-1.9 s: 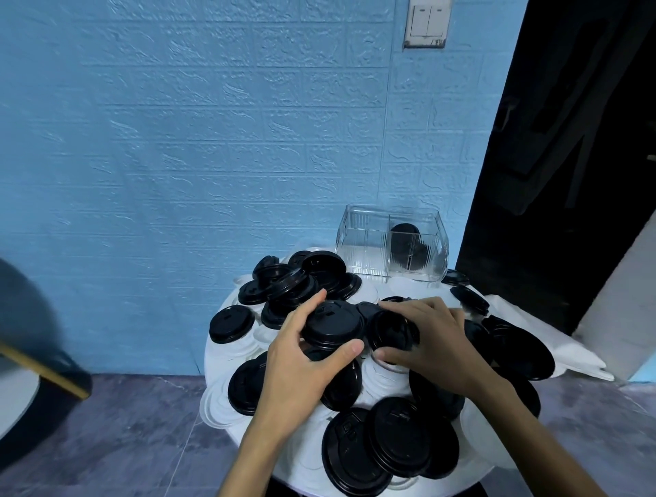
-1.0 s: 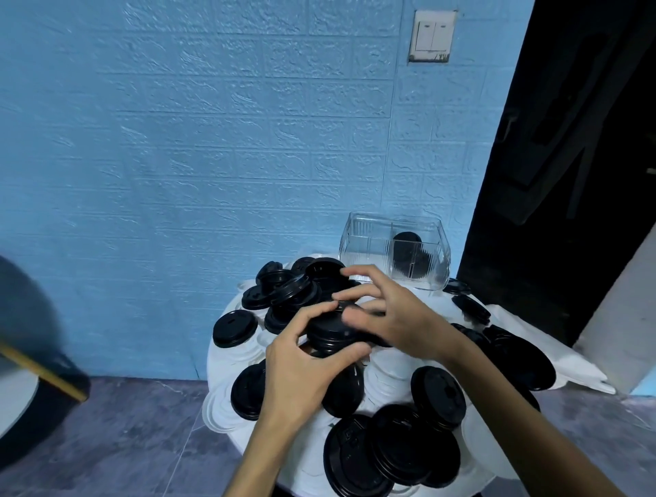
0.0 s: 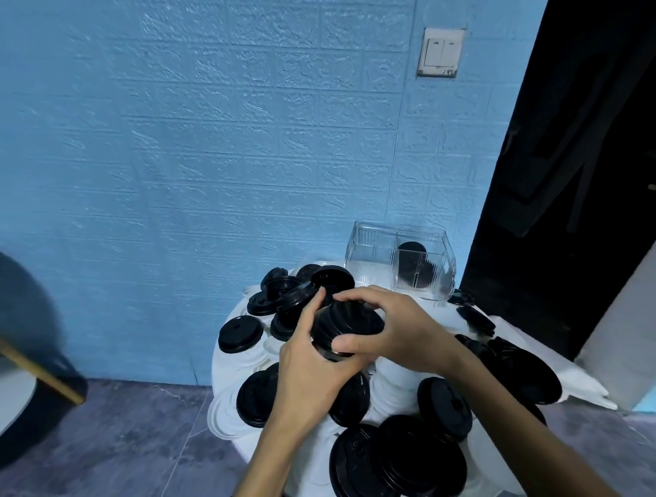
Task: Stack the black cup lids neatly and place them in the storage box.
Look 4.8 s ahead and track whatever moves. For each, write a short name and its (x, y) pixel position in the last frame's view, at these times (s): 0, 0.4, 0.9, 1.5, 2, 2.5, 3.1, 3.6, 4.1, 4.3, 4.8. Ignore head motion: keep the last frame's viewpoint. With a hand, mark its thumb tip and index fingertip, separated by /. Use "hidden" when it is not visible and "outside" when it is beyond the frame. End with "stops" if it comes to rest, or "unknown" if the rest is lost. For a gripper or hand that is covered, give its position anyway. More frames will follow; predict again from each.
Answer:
stack of black cup lids: (336, 336) (345, 336) (341, 332) (352, 338) (345, 334) (343, 333) (346, 335) (350, 339) (344, 334) (341, 334) (350, 325)
black cup lid: hidden hidden (422, 333) (369, 322) (348, 322) (346, 320) (348, 322) (353, 328) hidden hidden hidden
black cup lid: hidden hidden (401, 338) (401, 338) (401, 338) (401, 339) (403, 307) (390, 312) (347, 301) (345, 305) (353, 311)
left hand: (376, 359)/(330, 286) (378, 353)/(355, 310) (372, 356)/(346, 316) (393, 363)/(346, 281) (378, 357)/(350, 317) (375, 355)/(347, 314) (380, 358)/(350, 314) (382, 364)/(358, 322) (379, 347)/(342, 310) (379, 347)/(339, 309) (385, 352)/(350, 301)
right hand: (331, 347)/(331, 298) (345, 323)/(351, 281) (410, 356)/(411, 314) (347, 350)/(342, 294) (384, 301)/(389, 280) (408, 329)/(409, 317) (421, 289)/(413, 275) (400, 290)/(397, 288) (374, 314)/(362, 303) (371, 315)/(362, 304) (385, 330)/(374, 301)

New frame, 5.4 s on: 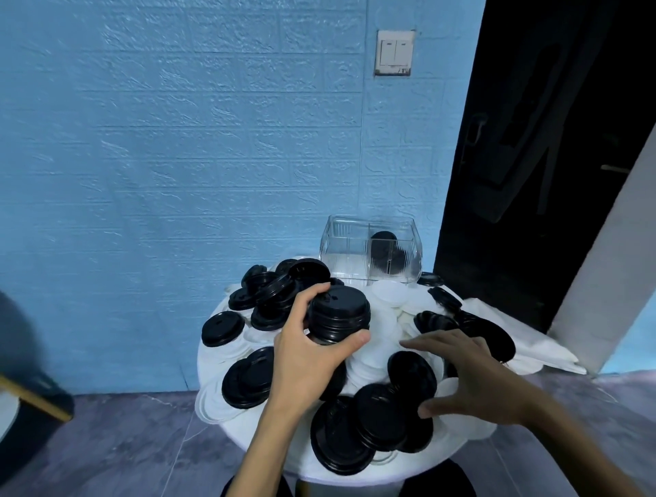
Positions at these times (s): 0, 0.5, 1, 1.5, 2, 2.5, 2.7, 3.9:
stack of black cup lids: (338, 316) (339, 315) (351, 323) (353, 328) (328, 332) (330, 332) (328, 330) (301, 338)
black cup lid: (411, 375) (412, 374) (370, 300) (356, 315) (329, 317) (330, 318) (328, 317) hidden
black cup lid: (381, 416) (381, 416) (381, 416) (381, 416) (381, 413) (379, 387) (392, 337) (301, 317)
left hand: (369, 339)/(336, 287) (371, 339)/(336, 287) (382, 347)/(346, 283) (387, 356)/(349, 296) (357, 355)/(321, 301) (360, 357)/(322, 300) (358, 354)/(318, 299) (331, 362)/(291, 304)
right hand: (418, 419)/(399, 350) (410, 407)/(394, 343) (367, 317)/(360, 276) (343, 335)/(348, 280) (366, 462)/(361, 374) (362, 421)/(366, 360) (369, 353)/(375, 311) (324, 427)/(332, 342)

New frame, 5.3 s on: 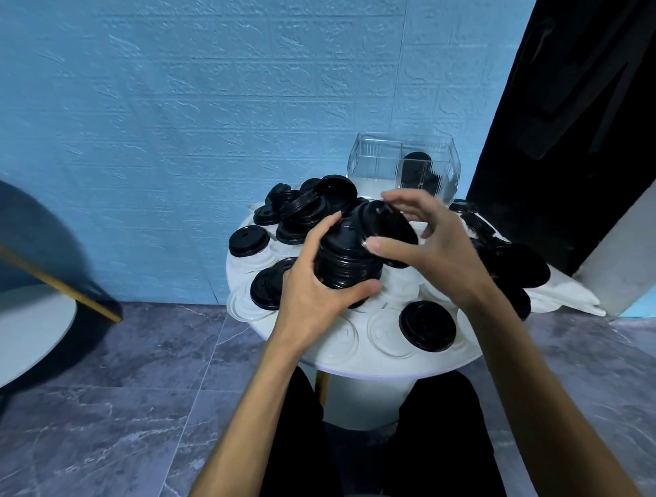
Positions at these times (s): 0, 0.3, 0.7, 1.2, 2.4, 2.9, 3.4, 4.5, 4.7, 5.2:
stack of black cup lids: (346, 256) (356, 264) (370, 262) (375, 261) (361, 260) (326, 243) (269, 241) (318, 243) (314, 247) (304, 240)
large black cup lid: (386, 233) (369, 241) (375, 245) (380, 243) hidden hidden hidden hidden hidden hidden
black cup lid: (427, 325) (427, 325) (427, 325) (430, 322) (376, 230) (318, 215) (255, 217) hidden hidden hidden
black cup lid: hidden hidden hidden hidden hidden hidden (336, 237) (319, 209) (314, 215) (303, 215)
left hand: (382, 285)/(342, 212) (388, 294)/(340, 204) (395, 292)/(362, 225) (409, 292)/(368, 225) (392, 291)/(348, 208) (359, 274)/(312, 198) (303, 268)/(255, 214) (348, 278)/(303, 207) (349, 281)/(290, 210) (335, 272)/(295, 210)
right hand: (367, 251)/(379, 202) (348, 264)/(349, 219) (366, 273)/(376, 212) (408, 350)/(412, 285) (358, 254)/(358, 214) (305, 250)/(308, 196) (309, 246)/(318, 209) (304, 232)/(304, 187) (300, 236)/(299, 194) (291, 233)/(296, 189)

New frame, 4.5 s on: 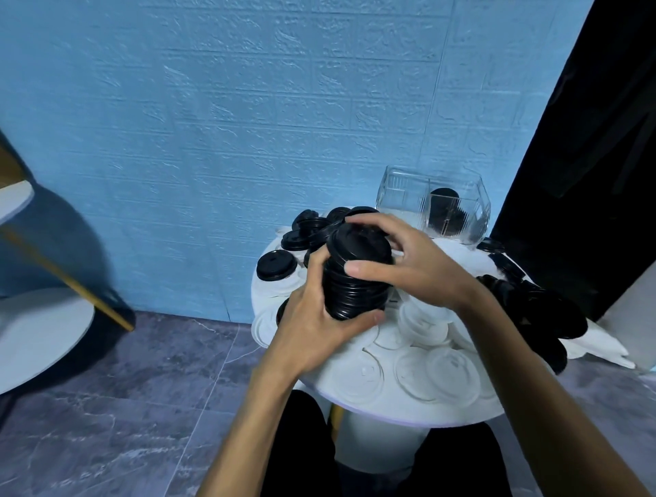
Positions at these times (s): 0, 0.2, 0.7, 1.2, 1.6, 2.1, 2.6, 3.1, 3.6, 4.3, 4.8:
stack of black cup lids: (356, 279) (351, 282) (342, 274) (318, 272) (319, 270) (343, 274) (359, 272) (367, 263) (366, 258) (404, 240) (405, 231)
black cup lid: (360, 245) (354, 250) (342, 249) (316, 246) (317, 245) (341, 249) hidden hidden hidden hidden hidden
black cup lid: hidden hidden (367, 310) (364, 303) (362, 305) (380, 227) (358, 239) (370, 231) (366, 229) hidden hidden
left hand: (383, 316)/(343, 241) (384, 319)/(329, 243) (370, 308)/(335, 244) (346, 303)/(310, 243) (348, 305)/(312, 244) (370, 309)/(336, 242) (390, 312)/(347, 239) (398, 310)/(341, 231) (398, 298)/(355, 214) (399, 202)/(392, 188) (421, 210)/(406, 189)
right hand: (346, 268)/(346, 223) (341, 271)/(339, 228) (332, 268)/(334, 222) (345, 322)/(354, 289) (351, 325)/(357, 299) (378, 249)/(381, 211) (351, 264)/(353, 228) (358, 253)/(368, 220) (366, 246)/(357, 215) (406, 227)/(406, 196) (416, 198)/(423, 179)

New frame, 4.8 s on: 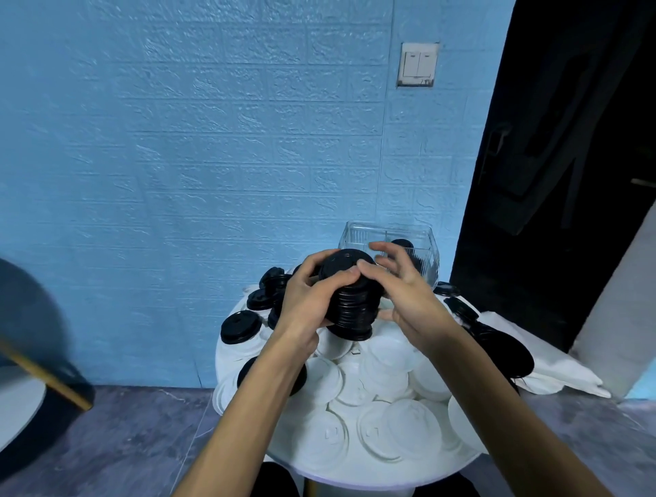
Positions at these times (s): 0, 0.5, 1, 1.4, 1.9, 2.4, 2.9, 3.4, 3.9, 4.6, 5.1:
stack of black cup lids: (351, 290) (354, 268) (371, 205) (404, 172) (406, 234) (403, 239) (403, 251) (406, 257) (406, 254) (411, 253) (412, 245)
left hand: (361, 270)/(348, 251) (362, 252)/(353, 233) (371, 176)/(372, 176) (402, 139)/(393, 150) (408, 207)/(398, 212) (398, 218)/(397, 220) (401, 226)/(393, 232) (400, 232)/(398, 242) (401, 229)/(394, 233) (407, 229)/(400, 232) (409, 215)/(398, 221)
right hand: (356, 261)/(362, 242) (362, 251)/(352, 257) (376, 180)/(374, 184) (411, 134)/(419, 153) (414, 209)/(413, 212) (412, 210)/(412, 216) (414, 222)/(413, 235) (415, 228)/(415, 242) (415, 229)/(421, 239) (420, 228)/(427, 230) (420, 217)/(427, 222)

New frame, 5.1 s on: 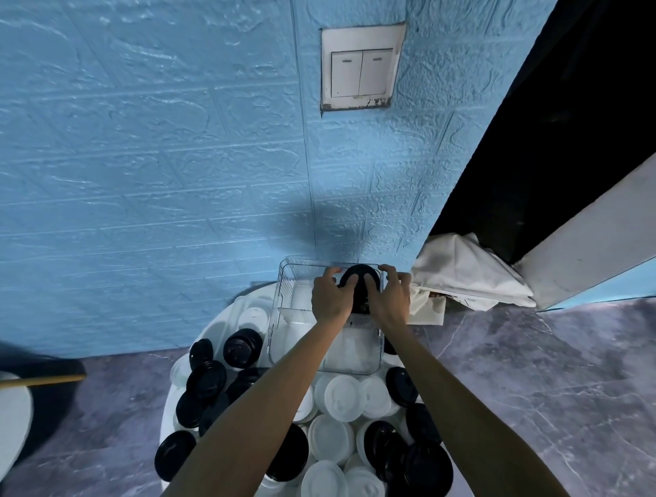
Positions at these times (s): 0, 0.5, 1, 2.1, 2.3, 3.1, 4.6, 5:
left hand: (354, 272)/(342, 269) (344, 250)/(333, 237) (285, 304)/(275, 275) outside outside outside outside outside
right hand: (368, 275)/(378, 270) (354, 260)/(371, 243) (296, 326)/(313, 291) outside outside outside outside outside

